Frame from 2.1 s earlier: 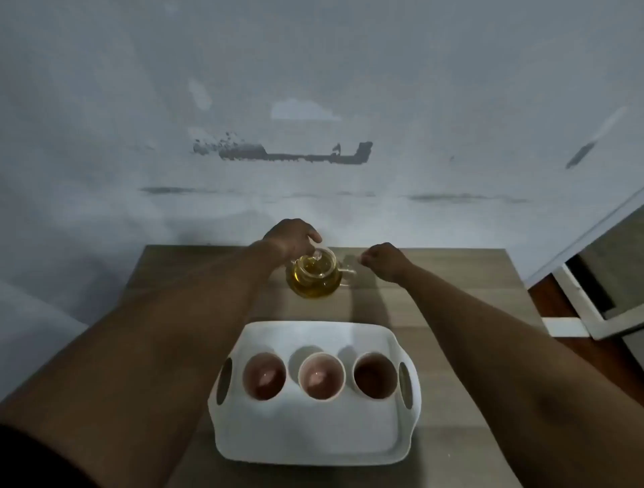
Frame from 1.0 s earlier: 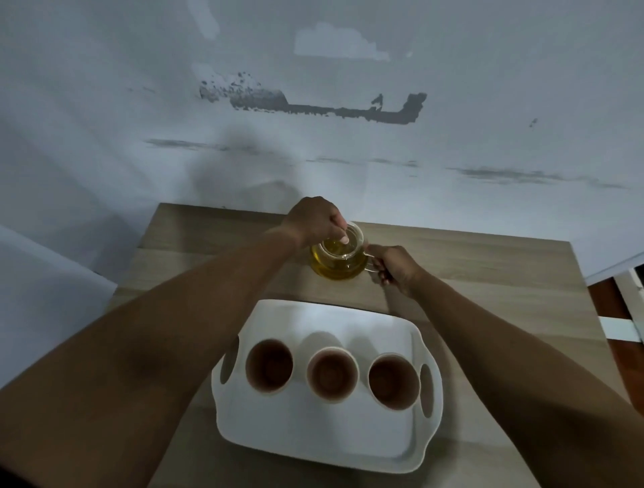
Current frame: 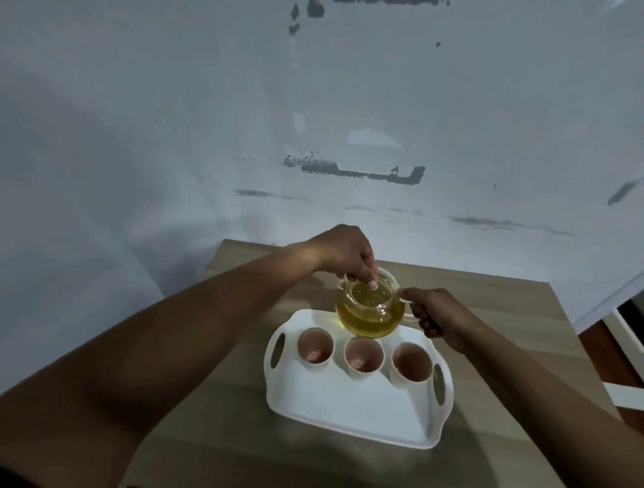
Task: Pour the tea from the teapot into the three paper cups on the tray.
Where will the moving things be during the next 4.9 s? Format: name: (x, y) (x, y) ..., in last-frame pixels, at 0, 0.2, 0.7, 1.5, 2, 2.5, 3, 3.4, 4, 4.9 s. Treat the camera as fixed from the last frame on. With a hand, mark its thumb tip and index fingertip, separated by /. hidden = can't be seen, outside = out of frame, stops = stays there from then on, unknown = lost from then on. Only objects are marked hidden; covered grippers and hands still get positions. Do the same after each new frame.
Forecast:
glass teapot: (370, 306) (362, 328) (352, 338) (353, 339) (356, 337) (358, 340) stops
left hand: (373, 286)/(373, 277) (364, 310)/(364, 299) (350, 320)/(350, 309) (345, 320)/(345, 310) (347, 319)/(347, 309) (347, 320)/(347, 310) (347, 319)/(347, 310) (347, 321)/(347, 311) stops
right hand: (401, 293)/(419, 306) (394, 314)/(415, 326) (381, 322)/(396, 333) (379, 317)/(394, 327) (381, 317)/(394, 326) (382, 318)/(395, 329) stops

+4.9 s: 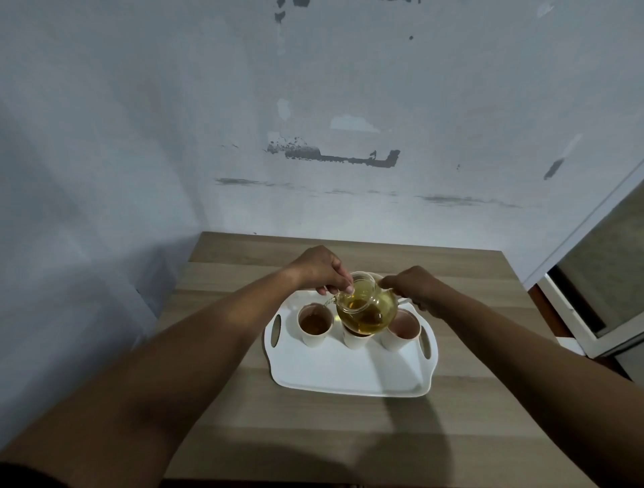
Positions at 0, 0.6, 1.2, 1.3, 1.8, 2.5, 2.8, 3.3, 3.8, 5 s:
glass teapot: (366, 305) (372, 302) (407, 306) (408, 307) (414, 308) (414, 309) (414, 309) (414, 308) (414, 309) (442, 309)
left hand: (350, 291)/(347, 284) (365, 283)/(362, 275) (392, 289)/(390, 283) (392, 292)/(390, 285) (394, 296)/(392, 288) (392, 296)/(391, 289) (392, 297)/(390, 290) (391, 297)/(390, 288) (391, 297)/(390, 289) (427, 294)/(426, 286)
right hand: (381, 284)/(393, 294) (395, 286)/(408, 296) (424, 286)/(434, 295) (424, 285)/(434, 295) (426, 285)/(437, 296) (423, 285)/(435, 298) (422, 285)/(435, 298) (421, 285)/(435, 298) (422, 286)/(437, 299) (459, 290)/(470, 304)

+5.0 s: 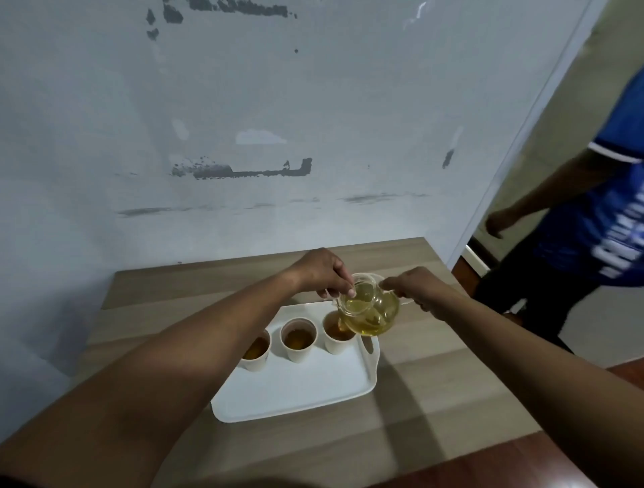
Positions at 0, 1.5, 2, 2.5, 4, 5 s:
glass teapot: (368, 306) (382, 302) (381, 301) (382, 301) (352, 284) (286, 271)
left hand: (352, 295)/(350, 286) (359, 301)/(357, 292) (358, 300)/(356, 292) (359, 300)/(357, 291) (358, 261)/(355, 256) (286, 252)/(286, 250)
right hand: (380, 285)/(392, 296) (384, 281)/(401, 291) (383, 280)/(399, 290) (384, 280)/(400, 291) (379, 268)/(389, 275) (303, 260)/(315, 264)

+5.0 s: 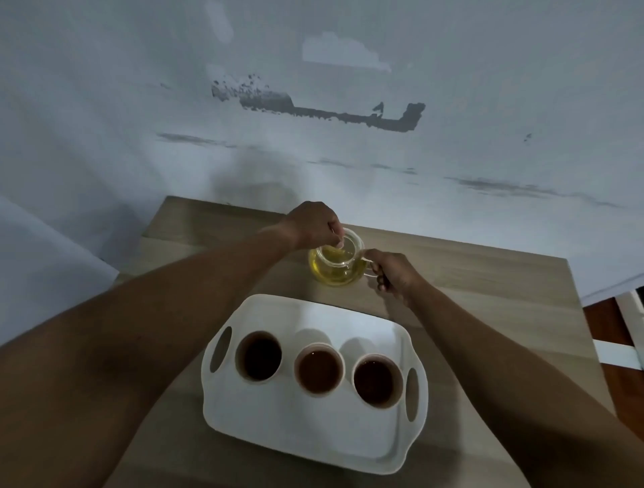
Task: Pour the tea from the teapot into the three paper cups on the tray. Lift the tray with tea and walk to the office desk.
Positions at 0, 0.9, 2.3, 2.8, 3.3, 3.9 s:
white plastic tray: (314, 382) (314, 382) (299, 389) (255, 393) (181, 435) outside
paper cup: (259, 357) (259, 357) (250, 361) (192, 376) (88, 465) outside
paper cup: (319, 369) (319, 369) (304, 381) (253, 383) (165, 427) outside
paper cup: (376, 380) (376, 380) (363, 394) (315, 385) (234, 390) outside
left hand: (339, 244)/(340, 240) (329, 236)/(328, 216) (197, 351)/(198, 371) (126, 384)/(135, 400) outside outside
right hand: (361, 255)/(375, 267) (384, 254)/(387, 257) (410, 407)/(401, 417) (370, 372)/(361, 391) (290, 352)/(285, 368) (100, 480)/outside

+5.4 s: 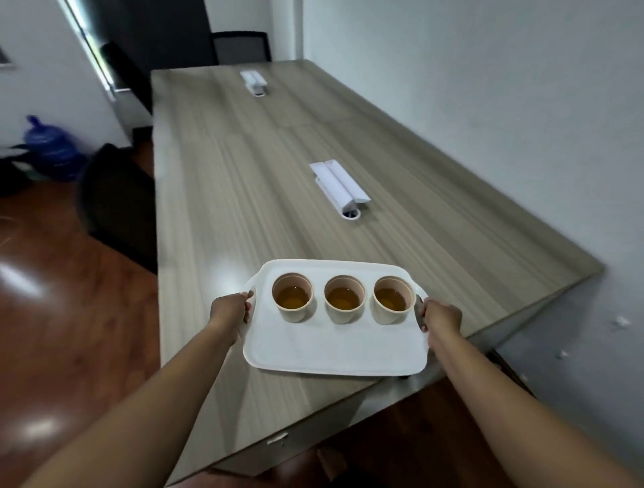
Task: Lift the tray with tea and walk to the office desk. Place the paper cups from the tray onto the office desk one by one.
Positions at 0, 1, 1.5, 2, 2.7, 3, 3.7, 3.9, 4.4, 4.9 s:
white plastic tray: (337, 319) (275, 282) (270, 280) (269, 280) (269, 280) (269, 280) (269, 279) (269, 280) (241, 297) (114, 360)
paper cup: (293, 297) (234, 277) (229, 273) (229, 273) (229, 273) (229, 273) (229, 273) (229, 273) (196, 300) (51, 366)
paper cup: (344, 299) (275, 265) (270, 261) (270, 261) (270, 261) (270, 261) (270, 261) (270, 261) (240, 278) (112, 335)
paper cup: (392, 300) (310, 257) (305, 254) (301, 248) (270, 210) (269, 216) stops
left hand: (248, 294)/(256, 301) (199, 295)/(205, 298) (194, 288)/(202, 289) (191, 291)/(200, 290) (192, 288)/(201, 289) (192, 286)/(201, 290) (193, 287)/(201, 290) (191, 290)/(201, 291) (154, 321)/(162, 322) outside
right hand: (426, 312)/(422, 308) (337, 252)/(330, 255) (326, 239)/(328, 238) (297, 257)/(293, 228) (264, 214)/(267, 190) (262, 219)/(267, 196) (316, 230)/(325, 230) (327, 244)/(324, 251) (305, 252)/(302, 260) (211, 294)/(207, 302)

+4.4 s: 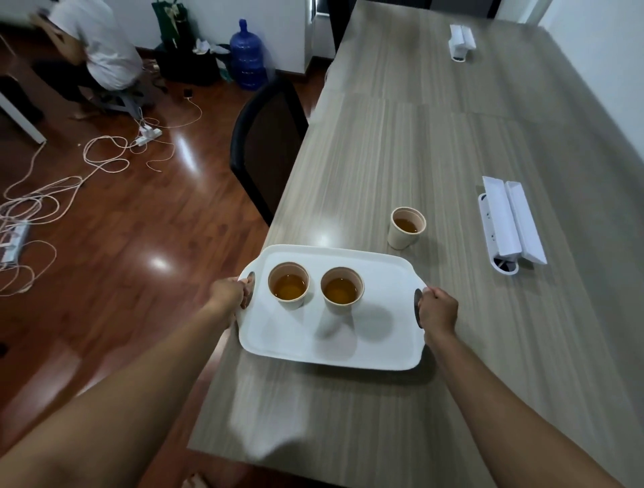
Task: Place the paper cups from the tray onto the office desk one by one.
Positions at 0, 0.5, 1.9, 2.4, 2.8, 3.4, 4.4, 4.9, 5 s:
white plastic tray: (332, 308) (197, 308) (123, 139) (169, 89) (209, 65) (280, 48) (353, 58) (369, 61) (371, 62)
paper cup: (289, 284) (154, 283) (90, 121) (149, 72) (195, 48) (270, 34) (350, 45) (363, 50) (364, 50)
paper cup: (341, 289) (205, 287) (126, 120) (175, 74) (216, 52) (288, 37) (362, 51) (377, 55) (380, 56)
left hand: (245, 283)/(250, 292) (100, 283)/(106, 285) (50, 121)/(54, 119) (121, 66)/(126, 69) (171, 41)/(176, 44) (252, 26)/(255, 29) (342, 41)/(336, 37) (354, 43)/(349, 41) (355, 43)/(350, 41)
right hand: (427, 294)/(419, 303) (306, 293)/(298, 300) (201, 131)/(200, 125) (229, 91)/(229, 83) (260, 72)/(261, 66) (324, 56)/(320, 54) (385, 73)/(381, 71) (404, 73)/(402, 76) (407, 72)/(408, 80)

